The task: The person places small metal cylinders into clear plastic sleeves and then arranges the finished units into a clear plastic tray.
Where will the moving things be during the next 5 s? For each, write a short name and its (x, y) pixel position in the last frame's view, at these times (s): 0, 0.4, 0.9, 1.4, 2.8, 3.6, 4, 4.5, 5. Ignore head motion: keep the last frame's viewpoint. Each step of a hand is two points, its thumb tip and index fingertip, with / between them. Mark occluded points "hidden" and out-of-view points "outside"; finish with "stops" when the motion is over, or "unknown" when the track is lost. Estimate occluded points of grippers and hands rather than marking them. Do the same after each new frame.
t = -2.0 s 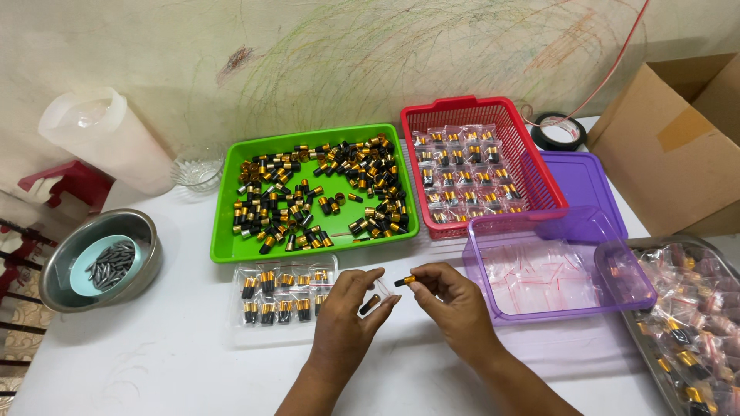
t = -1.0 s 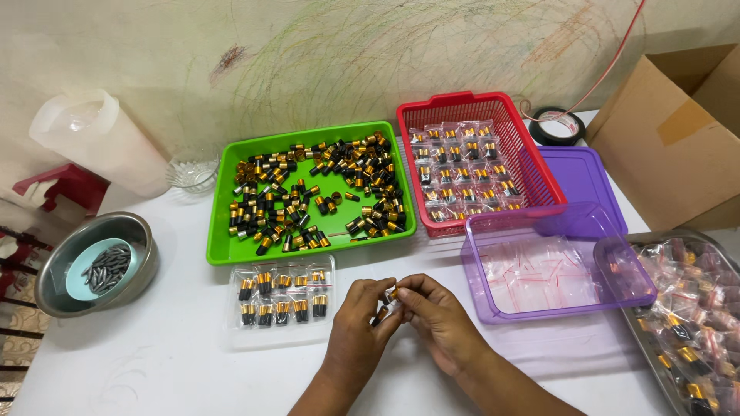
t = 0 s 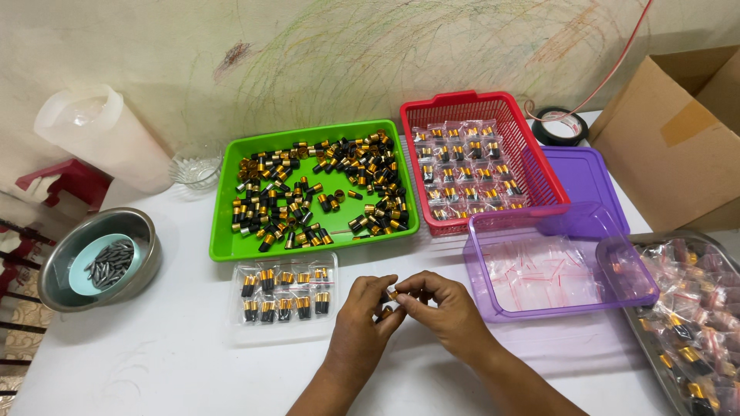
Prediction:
small clear zip sleeve: (386, 305) (384, 307) (384, 307) (380, 317) (400, 286) (393, 293) (396, 295) stops
black and gold metal cylinder: (388, 297) (384, 303) (381, 304) (379, 305) (402, 281) hidden hidden hidden hidden
black and gold metal cylinder: (383, 313) (381, 315) (379, 319) (378, 323) (402, 290) hidden hidden hidden hidden
left hand: (403, 307)/(397, 277) (397, 308)/(396, 278) (396, 307)/(396, 280) (362, 278)/(362, 262) (383, 282)/(404, 285) (397, 293)/(400, 280) (392, 289)/(394, 285) (396, 291)/(396, 286) (398, 291)/(399, 288)
right hand: (399, 298)/(397, 293) (394, 306)/(391, 295) (393, 301)/(394, 304) (382, 318)/(386, 302) (420, 284)/(414, 280) (400, 295)/(400, 298) (407, 287)/(408, 287) stops

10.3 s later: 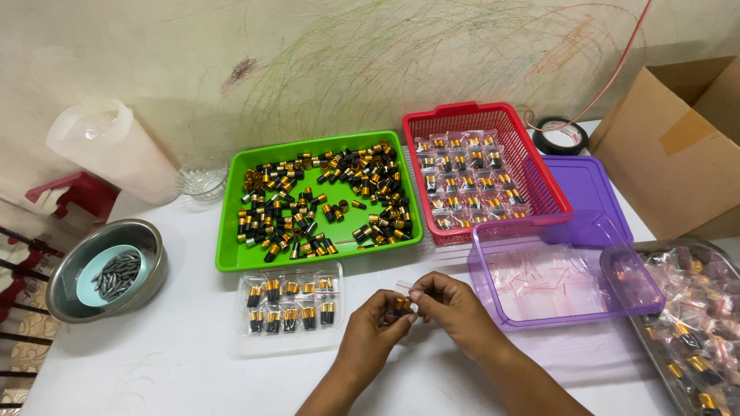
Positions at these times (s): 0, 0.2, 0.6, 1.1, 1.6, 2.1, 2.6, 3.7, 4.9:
small clear zip sleeve: (405, 298) (408, 292) (366, 278) (300, 270) (301, 276) (298, 282) (297, 282) hidden (296, 279)
black and gold metal cylinder: (402, 304) (406, 294) (360, 281) (295, 275) hidden hidden hidden hidden (293, 281)
black and gold metal cylinder: (407, 306) (410, 298) (367, 283) (302, 276) hidden hidden hidden hidden (299, 281)
left hand: (415, 317)/(411, 306) (422, 327)/(416, 304) (428, 328)/(421, 332) (429, 322)/(431, 331) (296, 329)/(390, 280) (442, 307)/(437, 331) (437, 330)/(432, 340) (447, 329)/(447, 318) (444, 326)/(442, 313)
right hand: (411, 295)/(412, 298) (417, 291)/(416, 294) (374, 274)/(373, 277) (303, 257)/(308, 266) (307, 260)/(311, 264) (309, 265)/(315, 266) (311, 299)/(311, 300) (260, 336)/(257, 305) (270, 348)/(273, 316)

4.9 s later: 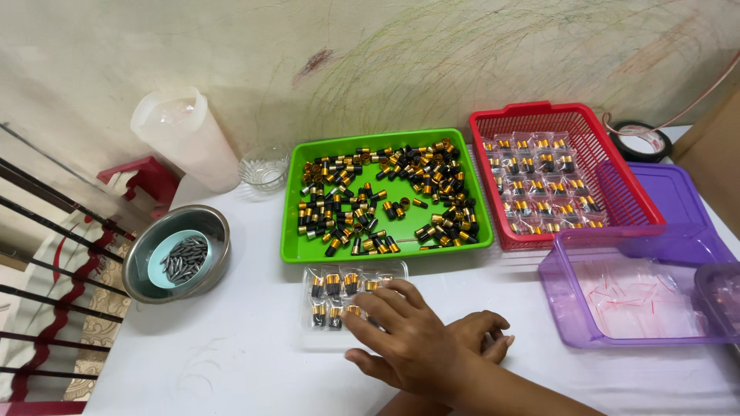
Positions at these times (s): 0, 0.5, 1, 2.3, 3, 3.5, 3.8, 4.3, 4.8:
black and gold metal cylinder: (420, 203) (420, 203) (420, 203) (420, 203) (420, 203) (420, 203) (420, 203) (446, 246) (484, 308)
left hand: (508, 341)/(505, 327) (499, 342)/(511, 328) (496, 330)/(498, 325) (400, 231)/(409, 223) (407, 193)/(407, 194) (408, 187)/(416, 185) (407, 207)/(416, 192) (424, 198)/(417, 193) (488, 316)/(484, 325)
right hand: (345, 353)/(346, 319) (479, 343)/(476, 308) (490, 342)/(481, 293) (475, 342)/(467, 316) (475, 338)/(467, 314) (470, 341)/(466, 315) (467, 343)/(465, 316) (465, 343)/(465, 322) (488, 325)/(479, 302)

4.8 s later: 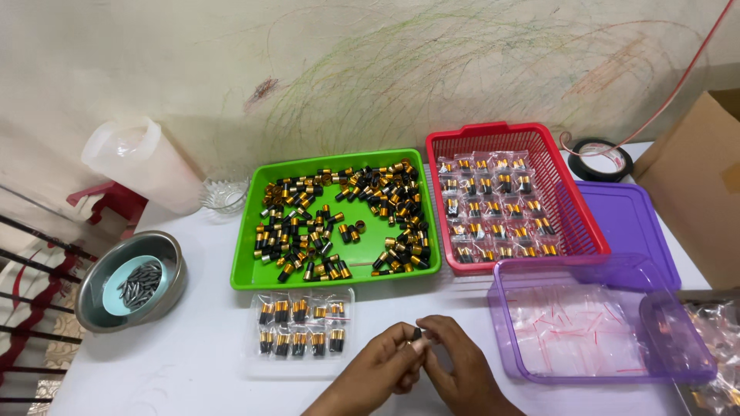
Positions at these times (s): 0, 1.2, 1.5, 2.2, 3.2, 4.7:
black and gold metal cylinder: (416, 334) (431, 313) (431, 311) hidden (421, 338) (421, 336)
left hand: (423, 341)/(420, 350) (410, 327)/(416, 313) (410, 323)/(420, 317) (420, 331)/(419, 343) (413, 321)/(413, 353) (413, 325)/(413, 351)
right hand: (426, 349)/(418, 325) (432, 321)/(428, 310) (435, 320)/(431, 310) (427, 331)/(428, 331) stops

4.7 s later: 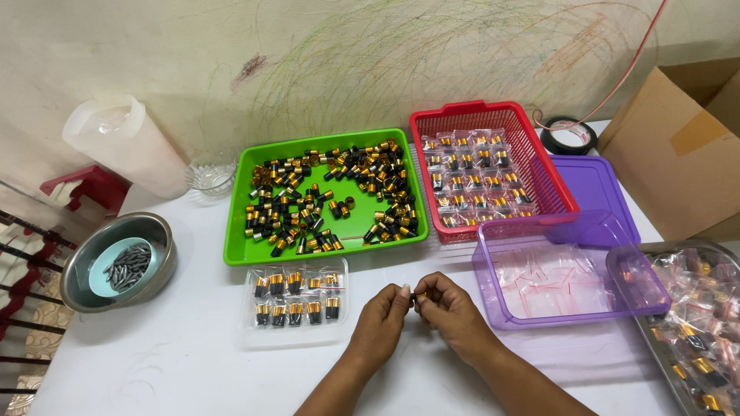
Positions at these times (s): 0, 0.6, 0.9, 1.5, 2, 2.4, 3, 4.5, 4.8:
left hand: (407, 288)/(406, 312) (410, 292)/(411, 309) (408, 291)/(410, 310) (409, 291)/(412, 312) (414, 296)/(413, 309) (412, 293)/(415, 308) (405, 289)/(414, 308) (404, 291)/(412, 294) (404, 292)/(414, 294)
right hand: (419, 300)/(417, 295) (417, 298)/(418, 295) (420, 299)/(419, 294) (419, 299)/(419, 296) (420, 293)/(422, 297) (419, 297)/(421, 296) (419, 304)/(414, 293) (418, 293)/(415, 282) (428, 284)/(416, 283)

